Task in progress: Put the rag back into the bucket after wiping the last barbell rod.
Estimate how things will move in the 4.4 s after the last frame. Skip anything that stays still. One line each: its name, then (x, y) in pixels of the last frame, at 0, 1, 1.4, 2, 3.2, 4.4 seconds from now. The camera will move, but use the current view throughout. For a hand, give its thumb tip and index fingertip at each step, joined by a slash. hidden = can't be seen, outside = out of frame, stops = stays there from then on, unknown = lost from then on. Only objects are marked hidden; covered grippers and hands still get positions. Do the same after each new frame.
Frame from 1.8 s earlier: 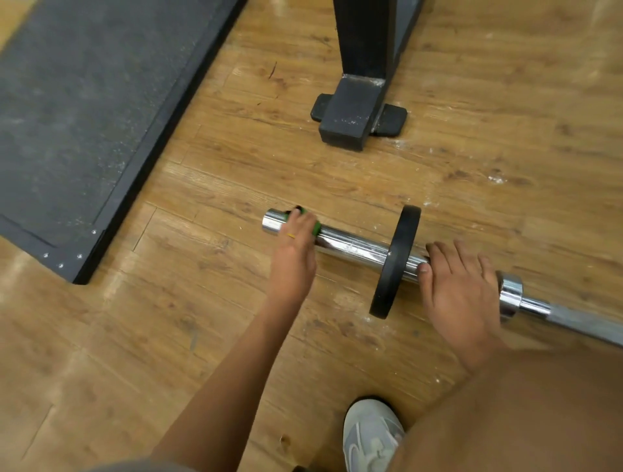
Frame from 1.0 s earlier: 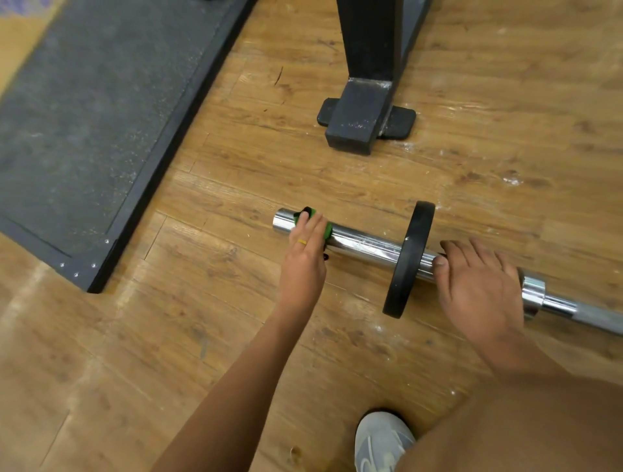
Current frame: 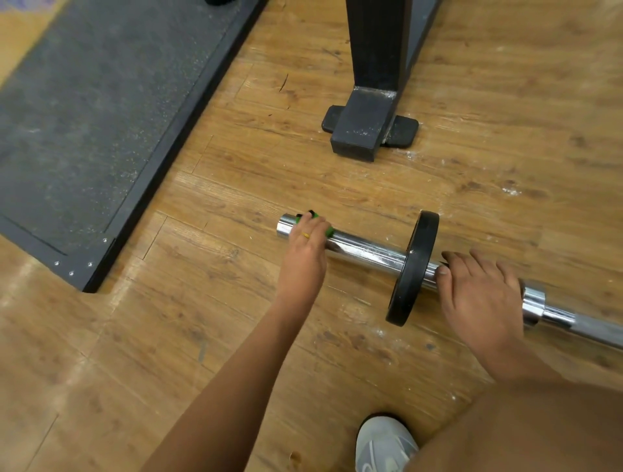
green and black rag: (315, 224) (340, 208) (342, 198) (347, 185) (407, 196) (394, 184)
steel barbell with black plates: (446, 279) (459, 258) (464, 248) (489, 241) (485, 229) (499, 221)
left hand: (313, 242)/(323, 226) (341, 226)/(352, 209) (335, 221)/(349, 204) (349, 200)/(357, 187) (398, 197)/(414, 185) (387, 200)/(403, 175)
right hand: (446, 266)/(451, 261) (460, 233)/(454, 233) (460, 224)/(455, 226) (438, 259)/(460, 218) (437, 255)/(461, 206) (439, 241)/(466, 188)

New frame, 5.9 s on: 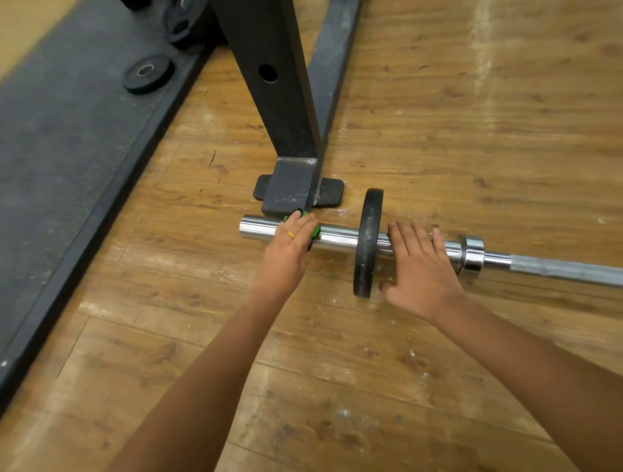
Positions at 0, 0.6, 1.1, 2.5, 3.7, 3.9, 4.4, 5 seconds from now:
green and black rag: (304, 226) (300, 229) (330, 230) (370, 214) (409, 279) (439, 288) (421, 267) (413, 279)
steel barbell with black plates: (428, 251) (429, 247) (425, 249) (471, 279) (517, 316) (522, 314) (514, 300) (523, 300)
left hand: (299, 244)/(312, 221) (306, 254)/(310, 224) (331, 261)/(342, 226) (361, 244)/(368, 201) (390, 285)/(407, 284) (432, 313)/(454, 277) (403, 272)/(419, 275) (411, 307)/(425, 276)
right hand: (379, 278)/(394, 216) (378, 274)/(395, 214) (386, 280)/(395, 217) (551, 305)/(533, 251) (594, 340)/(578, 298) (596, 336)/(578, 295) (597, 321)/(576, 282) (596, 316)/(578, 277)

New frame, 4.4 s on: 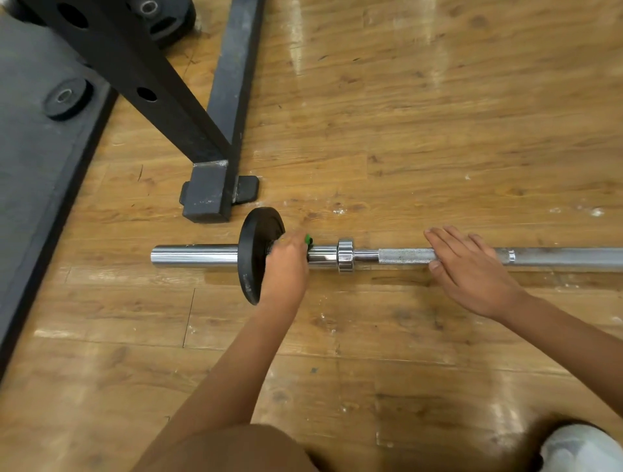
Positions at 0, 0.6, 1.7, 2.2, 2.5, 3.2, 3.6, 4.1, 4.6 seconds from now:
green and black rag: (305, 242) (303, 253) (315, 208) (331, 211) (354, 218) (358, 222) (376, 228) (414, 229) (408, 227)
steel barbell with black plates: (385, 256) (390, 254) (398, 217) (408, 223) (412, 228) (421, 232) (433, 232) (452, 234) (460, 237)
left hand: (292, 249)/(303, 249) (305, 277)/(311, 249) (312, 219)/(320, 200) (324, 201)/(326, 194) (353, 228)/(365, 207) (357, 230)/(359, 201) (371, 231)/(377, 211) (404, 231)/(405, 220) (410, 230)/(401, 211)
right hand: (436, 261)/(430, 233) (435, 257)/(431, 229) (429, 211)/(432, 190) (430, 219)/(431, 196) (430, 225)/(431, 200) (432, 230)/(432, 202) (477, 235)/(474, 204) (477, 236)/(472, 204) (555, 224)/(541, 207)

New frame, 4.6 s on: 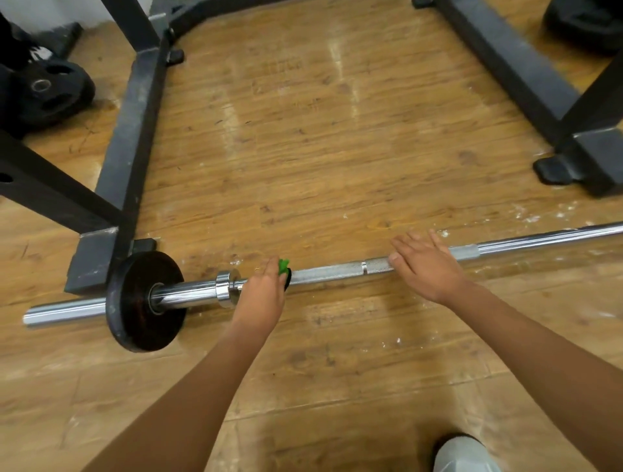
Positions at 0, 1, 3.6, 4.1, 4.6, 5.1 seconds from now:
green and black rag: (282, 271) (267, 284) (308, 279) (307, 259) (287, 248) (320, 252)
steel barbell with black plates: (331, 272) (323, 284) (345, 278) (332, 262) (329, 247) (348, 251)
left hand: (282, 274)/(276, 256) (265, 293)/(258, 273) (305, 289)/(299, 269) (303, 269)/(300, 250) (282, 257)/(277, 237) (314, 253)/(308, 231)
right hand: (393, 251)/(392, 236) (419, 260)/(416, 247) (417, 261)/(410, 243) (410, 237)/(405, 229) (403, 219)/(397, 222) (406, 228)/(401, 227)

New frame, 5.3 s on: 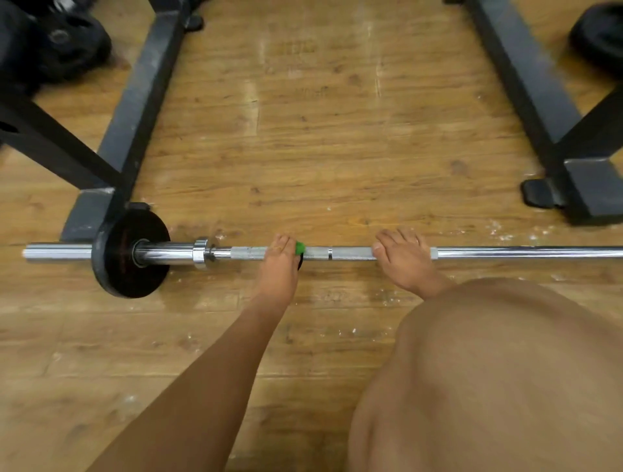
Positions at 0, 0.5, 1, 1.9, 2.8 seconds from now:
green and black rag: (297, 251) (299, 276) (305, 283) (347, 309) (379, 306)
steel barbell with black plates: (324, 253) (321, 281) (329, 286) (368, 311) (397, 309)
left hand: (292, 251)/(289, 231) (293, 282)/(287, 259) (294, 288)/(290, 266) (333, 314)/(338, 285) (371, 309)/(368, 276)
right hand: (378, 242)/(376, 235) (380, 276)/(379, 255) (382, 283)/(387, 258) (417, 314)/(426, 285) (451, 306)/(452, 288)

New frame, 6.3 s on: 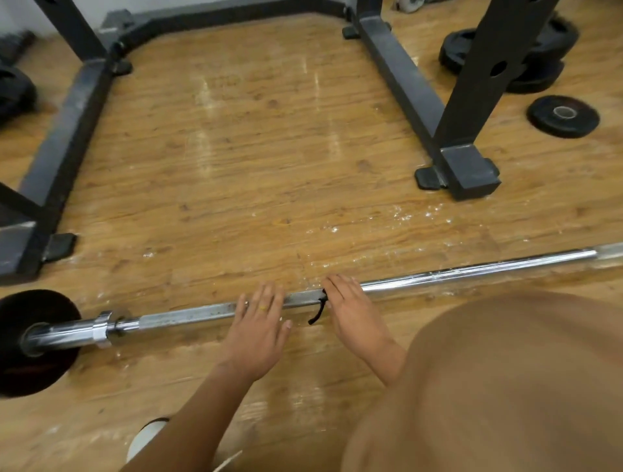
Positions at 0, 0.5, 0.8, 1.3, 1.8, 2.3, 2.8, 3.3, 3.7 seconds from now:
green and black rag: (324, 300) (344, 293) (367, 284) (354, 270) (367, 250) (356, 252) (358, 246) (362, 232) (365, 233)
steel barbell with black plates: (310, 298) (355, 291) (360, 287) (391, 263) (393, 246) (313, 257) (310, 251) (326, 238) (333, 237)
left hand: (287, 315)/(275, 281) (311, 306)/(303, 290) (314, 299)/(303, 289) (312, 286)/(299, 267) (312, 269)/(297, 244) (325, 283)/(310, 265) (323, 267)/(308, 234) (320, 257)/(307, 224) (324, 258)/(306, 224)
right hand: (332, 310)/(327, 282) (350, 297)/(346, 273) (375, 284)/(374, 263) (359, 271)/(359, 250) (374, 249)/(372, 230) (362, 256)/(357, 239) (364, 245)/(362, 231) (369, 231)/(367, 220) (371, 232)/(368, 220)

